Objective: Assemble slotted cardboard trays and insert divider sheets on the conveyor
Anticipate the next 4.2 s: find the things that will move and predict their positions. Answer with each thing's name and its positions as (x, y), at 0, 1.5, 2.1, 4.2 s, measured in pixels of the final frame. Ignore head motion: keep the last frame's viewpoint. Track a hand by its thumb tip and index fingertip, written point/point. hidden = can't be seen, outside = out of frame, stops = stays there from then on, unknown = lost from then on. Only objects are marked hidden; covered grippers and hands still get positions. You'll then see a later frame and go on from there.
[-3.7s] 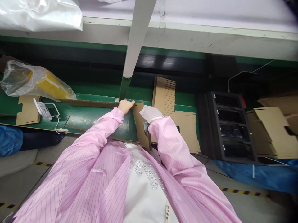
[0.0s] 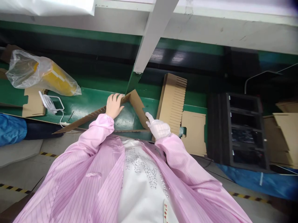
long slotted cardboard strip: (119, 131) (119, 131) (119, 131) (104, 135)
notched cardboard divider sheet: (140, 109) (139, 104) (140, 110) (134, 106)
notched cardboard divider sheet: (194, 133) (194, 133) (218, 103) (208, 117)
left hand: (123, 106)/(123, 98) (118, 103)/(118, 105) (118, 103)/(117, 104) (127, 131)/(134, 121)
right hand: (148, 124)/(148, 115) (160, 120)/(160, 119) (198, 132)/(195, 127) (196, 132)/(196, 129)

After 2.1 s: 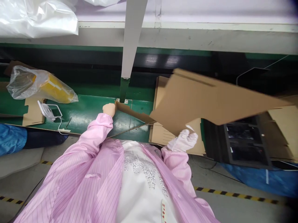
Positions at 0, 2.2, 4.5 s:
long slotted cardboard strip: (119, 134) (104, 141) (120, 133)
notched cardboard divider sheet: (135, 113) (128, 111) (128, 111)
notched cardboard divider sheet: (205, 102) (202, 116) hidden
left hand: (113, 108)/(112, 109) (122, 134)/(129, 124) (124, 126)/(125, 119)

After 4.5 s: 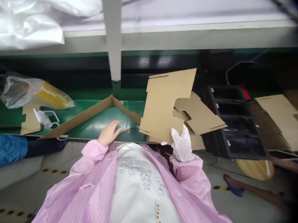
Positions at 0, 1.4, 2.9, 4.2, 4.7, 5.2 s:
long slotted cardboard strip: (116, 134) (102, 156) hidden (103, 155) stops
notched cardboard divider sheet: hidden (130, 105) (120, 112) (119, 114) (119, 115) (119, 117)
left hand: (120, 128)/(120, 120) (115, 148)/(119, 141) unknown

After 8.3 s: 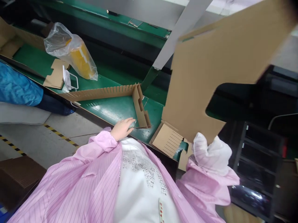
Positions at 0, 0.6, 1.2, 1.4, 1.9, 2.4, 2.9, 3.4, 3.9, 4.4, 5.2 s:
long slotted cardboard strip: (100, 94) (100, 94) (100, 94) (100, 94) (100, 94) (100, 94) (100, 94) (100, 94) (100, 94) (93, 93) (91, 96)
notched cardboard divider sheet: hidden (153, 99) (143, 99) (141, 101) (141, 101) (143, 101) (140, 102) (139, 104) stops
left hand: (133, 128)/(135, 121) (133, 129)/(137, 127) (134, 130)/(137, 128) (134, 130)/(137, 128) (134, 130)/(138, 128) (134, 129)/(137, 128) (134, 129)/(137, 128) (134, 130)/(137, 128) (133, 131)/(138, 129) (125, 90)/(127, 79) (120, 92)/(123, 92)

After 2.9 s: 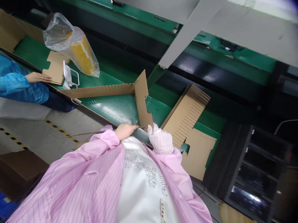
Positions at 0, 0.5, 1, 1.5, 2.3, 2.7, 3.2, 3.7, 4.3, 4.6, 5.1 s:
long slotted cardboard strip: (100, 91) (100, 91) (100, 91) (94, 90) (92, 94) (92, 94) (92, 94) (92, 93) (98, 90) stops
long slotted cardboard strip: (109, 129) (109, 130) (109, 130) (110, 127) (110, 127) (110, 127) (110, 127) (110, 127) (101, 127) stops
notched cardboard divider sheet: (142, 101) (141, 103) (140, 102) (140, 101) (139, 102) (138, 102) (136, 104) (136, 104) (139, 103) (140, 102) (140, 100)
left hand: (135, 129)/(138, 127) (134, 130)/(138, 128) (134, 131)/(139, 128) (127, 88)/(129, 76) (122, 90)/(125, 90) (121, 90)/(124, 90) (121, 89)/(124, 90) (122, 89)/(124, 89) (142, 131)/(144, 129) (141, 128)/(143, 128) (140, 128)/(143, 127)
right hand: (150, 127)/(155, 125) (148, 125)/(152, 125) (147, 123)/(151, 123) (147, 124)/(151, 122) (146, 123)/(150, 122) (146, 123)/(150, 121) (144, 121)/(148, 124) (145, 123)/(147, 126) (149, 120)/(154, 124) (150, 120)/(155, 123) (150, 118)/(155, 122)

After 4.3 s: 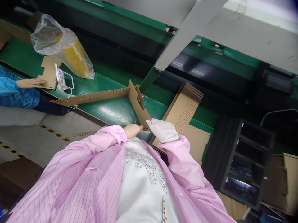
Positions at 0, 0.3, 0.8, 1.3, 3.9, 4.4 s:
long slotted cardboard strip: (100, 131) (100, 132) (99, 133) (99, 134) (119, 128) (119, 128)
notched cardboard divider sheet: (197, 142) (197, 142) (197, 142) (197, 142) (205, 148) (208, 150)
left hand: (141, 133)/(143, 130) (140, 130)/(142, 129) (139, 129)/(142, 129) (139, 128)/(140, 127) (130, 108)/(135, 98) (129, 109)/(134, 100)
right hand: (148, 122)/(153, 125) (149, 121)/(154, 124) (149, 120)/(154, 123) (145, 123)/(151, 125) (178, 162)/(184, 154) (173, 156)/(187, 151)

